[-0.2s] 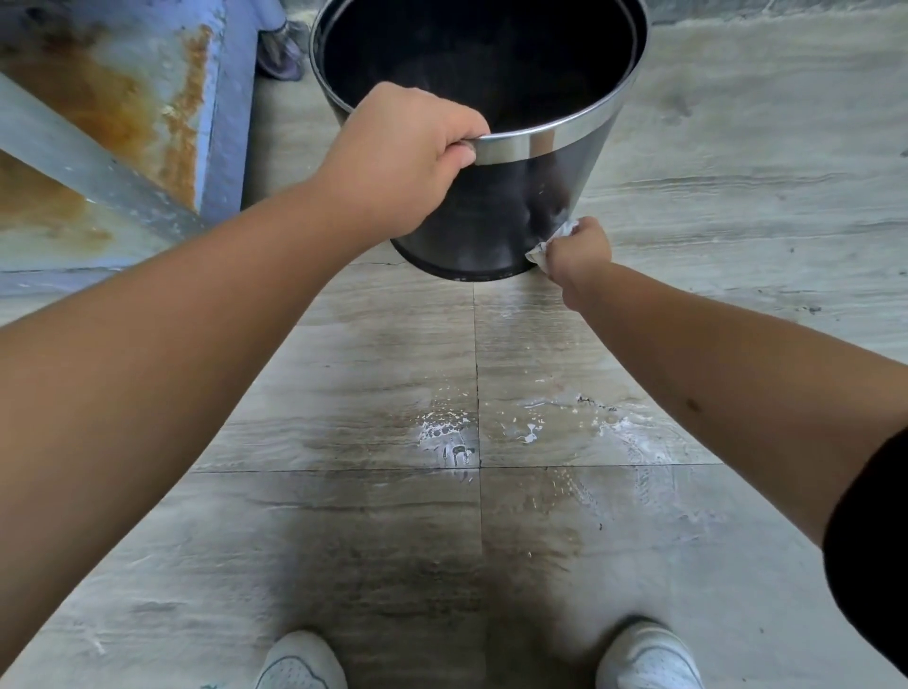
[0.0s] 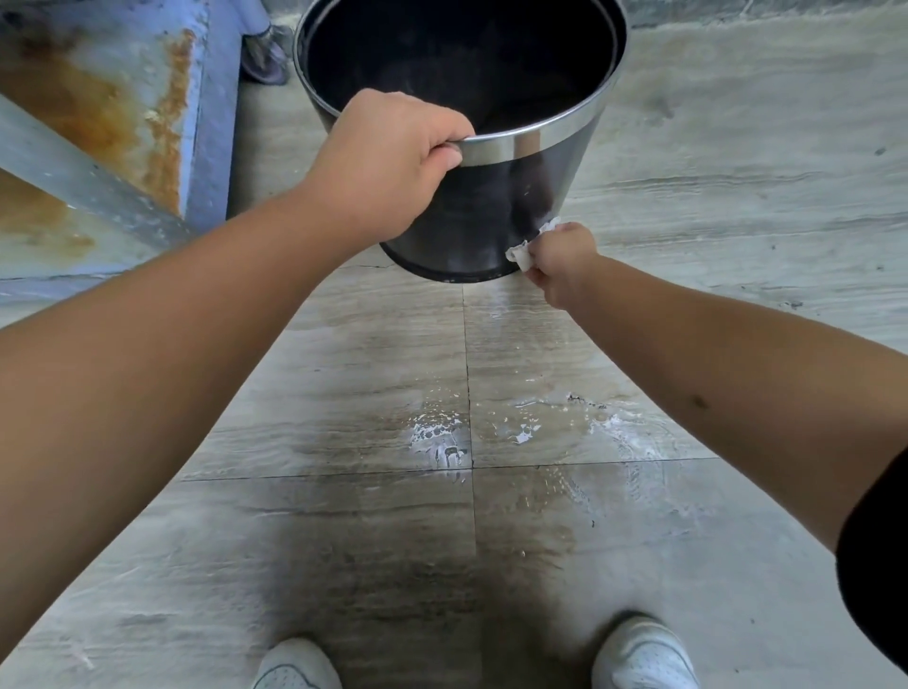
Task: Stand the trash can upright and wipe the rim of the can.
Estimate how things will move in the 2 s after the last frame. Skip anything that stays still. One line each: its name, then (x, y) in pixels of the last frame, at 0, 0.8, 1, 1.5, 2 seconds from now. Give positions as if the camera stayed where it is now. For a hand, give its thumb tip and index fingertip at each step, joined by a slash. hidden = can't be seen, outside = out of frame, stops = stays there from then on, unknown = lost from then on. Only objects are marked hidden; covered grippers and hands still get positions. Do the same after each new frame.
black trash can with silver rim: (463, 135) (434, 113) stops
white wipe: (525, 251) (488, 148) (437, 131) outside (395, 77)
left hand: (453, 136)/(453, 159) (478, 130)/(472, 171) (423, 156)/(419, 152) outside outside
right hand: (539, 249)/(542, 228) (483, 163)/(495, 124) (452, 111)/(449, 105) outside (419, 58)/(417, 38)

